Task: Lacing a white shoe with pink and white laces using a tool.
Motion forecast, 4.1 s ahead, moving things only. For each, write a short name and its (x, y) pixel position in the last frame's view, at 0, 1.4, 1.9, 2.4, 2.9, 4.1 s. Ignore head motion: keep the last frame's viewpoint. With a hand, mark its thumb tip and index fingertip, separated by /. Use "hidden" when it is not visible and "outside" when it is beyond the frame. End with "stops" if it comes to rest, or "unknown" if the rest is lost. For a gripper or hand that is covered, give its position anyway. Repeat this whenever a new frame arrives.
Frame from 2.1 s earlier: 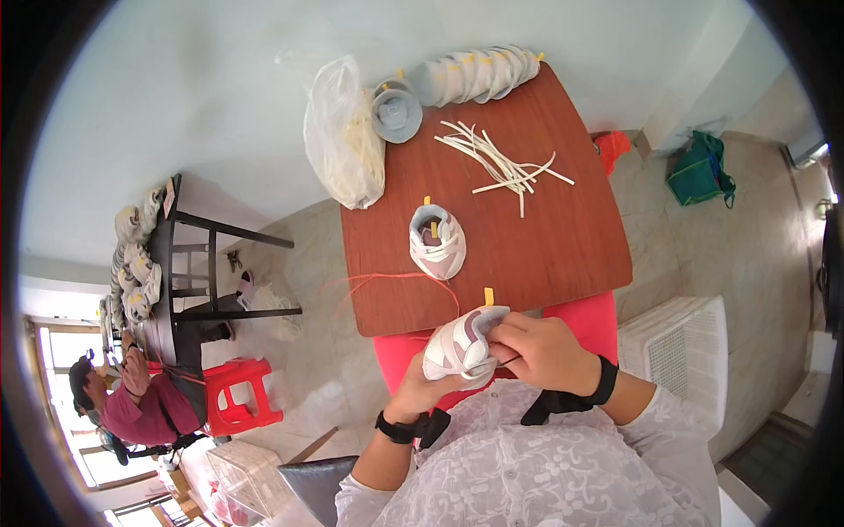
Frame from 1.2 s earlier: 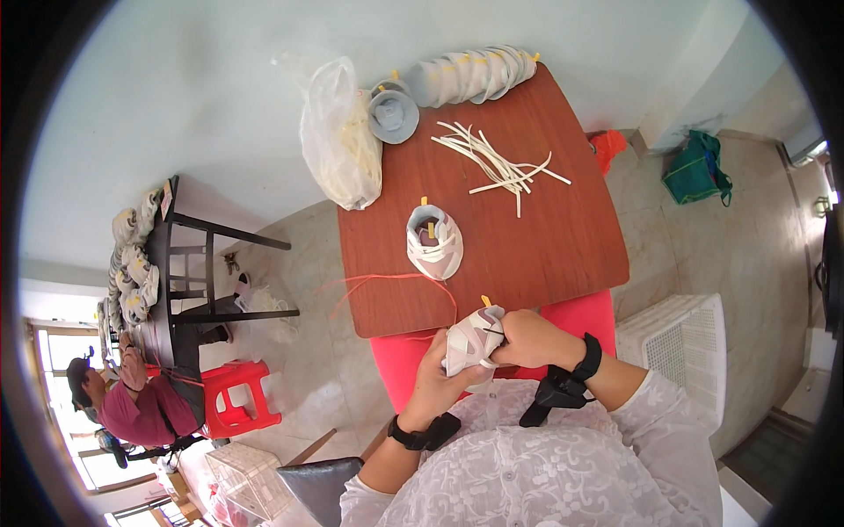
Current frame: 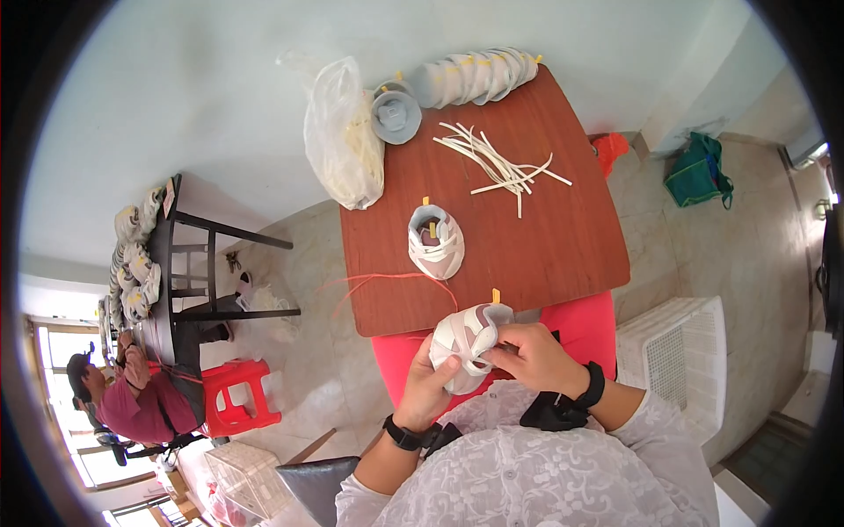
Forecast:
left hand: (455, 358)/(454, 328) (464, 351)/(459, 330) (457, 348)/(455, 328) (487, 380)/(475, 338) (495, 373)/(482, 332) (491, 374)/(492, 333)
right hand: (489, 355)/(489, 351) (482, 355)/(482, 350) (493, 344)/(488, 331) (493, 355)/(496, 348) (495, 356)/(489, 342) (500, 357)/(512, 347)

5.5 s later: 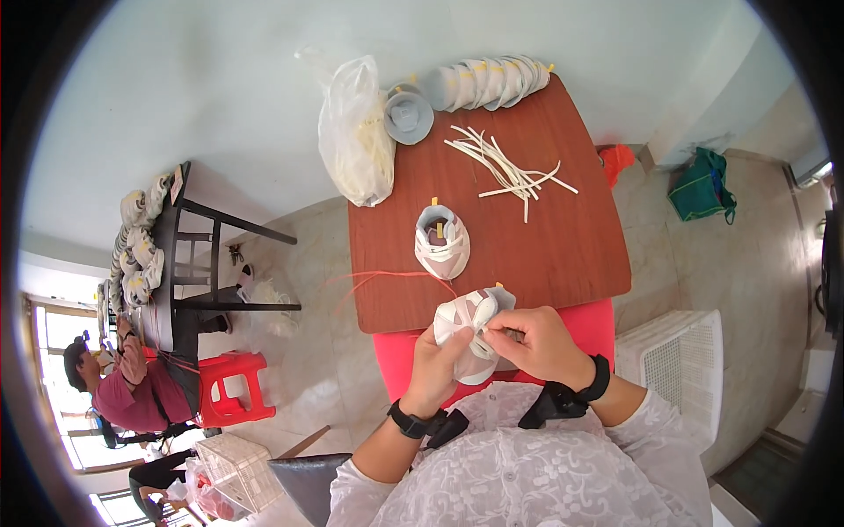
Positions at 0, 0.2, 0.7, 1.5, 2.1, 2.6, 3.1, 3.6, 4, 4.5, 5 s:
white and pink shoe upper with laces: (470, 332) (467, 328) (470, 336) (470, 336) (454, 330) (454, 330) (455, 329) (448, 322) (446, 322) (450, 320) (465, 341)
green-handled lacing tool: (509, 332) (513, 322) (514, 320) (513, 330) (477, 340) (473, 342) (477, 341) (472, 340) (479, 335) (489, 328) (499, 320)
left hand: (468, 331)/(469, 311) (467, 328)/(468, 309) (475, 336)/(473, 317) (479, 344)/(478, 325) (452, 337)/(451, 318) unknown
right hand: (492, 337)/(494, 337) (489, 330)/(494, 329) (490, 337)/(498, 340) (494, 344)/(497, 337) (493, 354)/(486, 340) (488, 352)/(486, 344) (491, 355)/(487, 345) (488, 350)/(483, 348) (484, 346)/(484, 341) (476, 340)/(481, 338) (487, 331)/(483, 315)

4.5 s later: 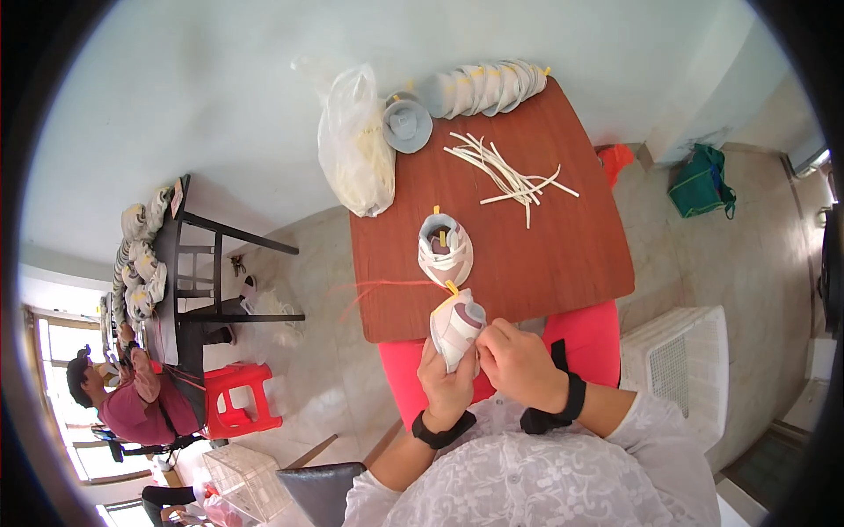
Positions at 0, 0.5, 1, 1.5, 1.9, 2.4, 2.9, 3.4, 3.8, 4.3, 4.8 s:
white and pink shoe upper with laces: (456, 328) (472, 348) (474, 349) (471, 340) (462, 335) (465, 343) (467, 336) (471, 335) (475, 333) (478, 330) (481, 327)
green-handled lacing tool: (495, 335) (505, 327) (505, 329) (523, 319) (525, 349) (518, 371) (521, 333) (518, 312) (519, 305) stops
left hand: (469, 346)/(467, 328) (464, 345)/(468, 320) (470, 346)/(479, 322) (460, 349)/(467, 323) (458, 367)/(465, 341) (446, 373)/(452, 343) (449, 359)/(463, 323) (443, 339)/(457, 314) (450, 341)/(459, 308) unknown
right hand: (483, 347)/(488, 345) (493, 338)/(489, 322) (493, 342)/(485, 331) (506, 323)/(512, 313) (501, 351)/(509, 342) (494, 371)/(502, 355) (513, 337)/(497, 319) (508, 323)/(508, 313) (510, 315)/(512, 305) unknown

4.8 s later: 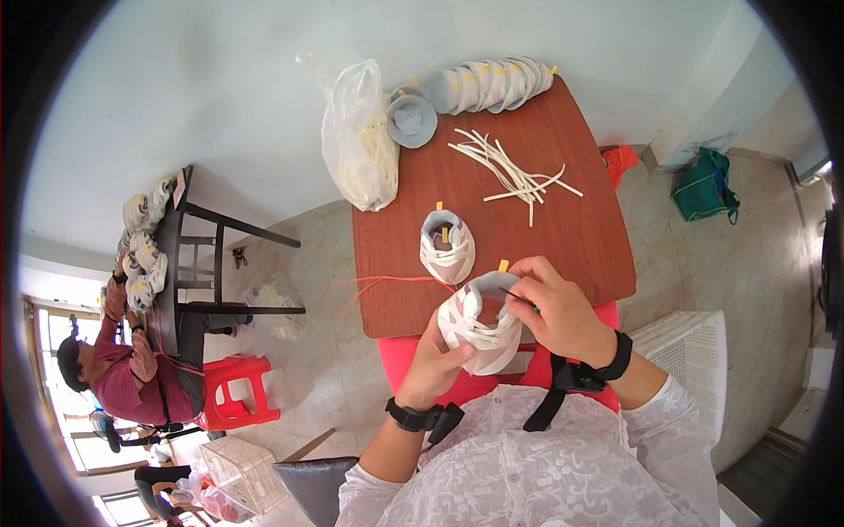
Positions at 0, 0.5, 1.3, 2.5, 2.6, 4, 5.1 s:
white and pink shoe upper with laces: (480, 325) (469, 320) (466, 319) (459, 321) (459, 321) (466, 319) (465, 333)
green-handled lacing tool: (522, 299) (506, 331) (504, 337) (531, 332) (530, 332) (489, 334) (510, 326)
left hand: (470, 345)/(463, 299) (480, 345)/(461, 304) (473, 345)/(459, 309) stops
right hand: (510, 311)/(515, 302) (492, 338)/(495, 326) (491, 342)/(494, 330) (509, 327)/(505, 318) (508, 328)/(502, 319) (482, 351)/(492, 336) (496, 335)/(497, 326)

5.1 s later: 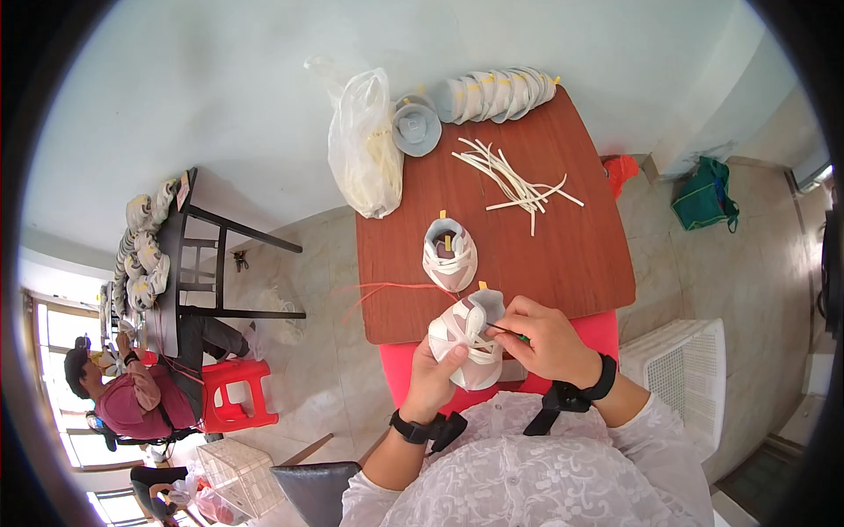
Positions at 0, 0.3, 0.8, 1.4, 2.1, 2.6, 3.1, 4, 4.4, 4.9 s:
white and pink shoe upper with laces: (467, 340) (466, 336) (477, 341) (482, 334) (478, 337) (477, 338) (472, 321) (507, 347) (496, 336) (499, 344)
green-handled lacing tool: (512, 333) (508, 340) (501, 342) (521, 330) (522, 325) (510, 323) (522, 320) (547, 326) (545, 321) (550, 331)
left hand: (461, 348)/(460, 320) (455, 348)/(456, 317) (482, 360)/(464, 324) (490, 360)/(463, 326) (490, 356)/(462, 324) (486, 355)/(461, 328) (473, 347)/(460, 315) (487, 365)/(483, 333) (476, 352)/(467, 318) (481, 366)/(470, 322)
right hand: (498, 342)/(499, 333) (500, 349)/(496, 331) (508, 358)/(512, 341) (502, 341)/(501, 339) (499, 339)/(496, 345) (501, 329)/(506, 330) (496, 328)/(499, 302) (521, 346)/(515, 330) (514, 341)/(511, 301) (517, 360)/(514, 305)

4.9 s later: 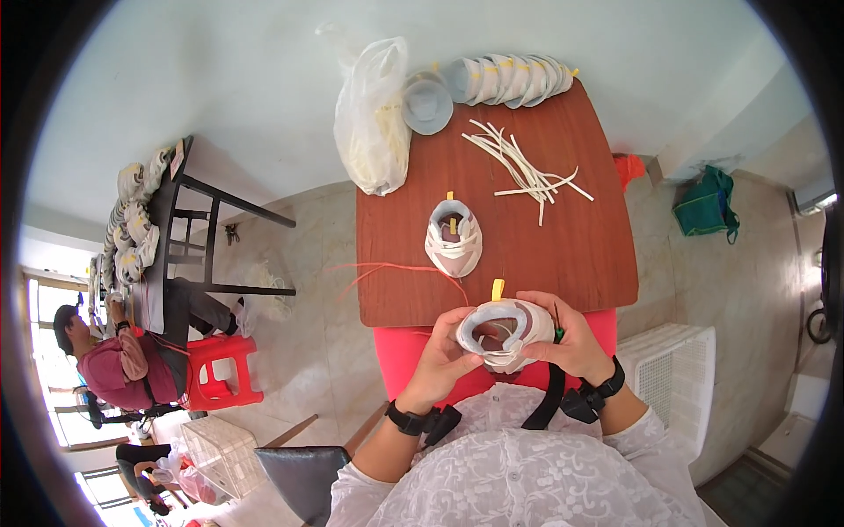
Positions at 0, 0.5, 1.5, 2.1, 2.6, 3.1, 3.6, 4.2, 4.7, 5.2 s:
white and pink shoe upper with laces: (504, 335) (504, 337) (494, 331) (482, 324) (480, 324) (482, 327) (479, 330) (484, 324) stops
green-handled lacing tool: (558, 325) (561, 326) (554, 326) (508, 339) (542, 326) (504, 336) (502, 344) (500, 354) (503, 327) (498, 357)
left hand: (484, 357)/(475, 310) (487, 361)/(472, 314) (477, 350)/(460, 309) (480, 342)/(454, 307) (476, 343)/(450, 308) (479, 346)/(450, 309) (500, 361)/(426, 309) (504, 355)/(447, 298) (491, 349)/(449, 306) (486, 355)/(450, 313)
right hand: (522, 353)/(521, 296) (526, 355)/(524, 296) (520, 345)/(520, 295) (501, 353)/(506, 340) (519, 331)/(524, 322) (517, 340)/(511, 332) (507, 363)/(505, 353) (508, 358)/(501, 346) (488, 345)/(501, 328) (491, 360)/(494, 352)

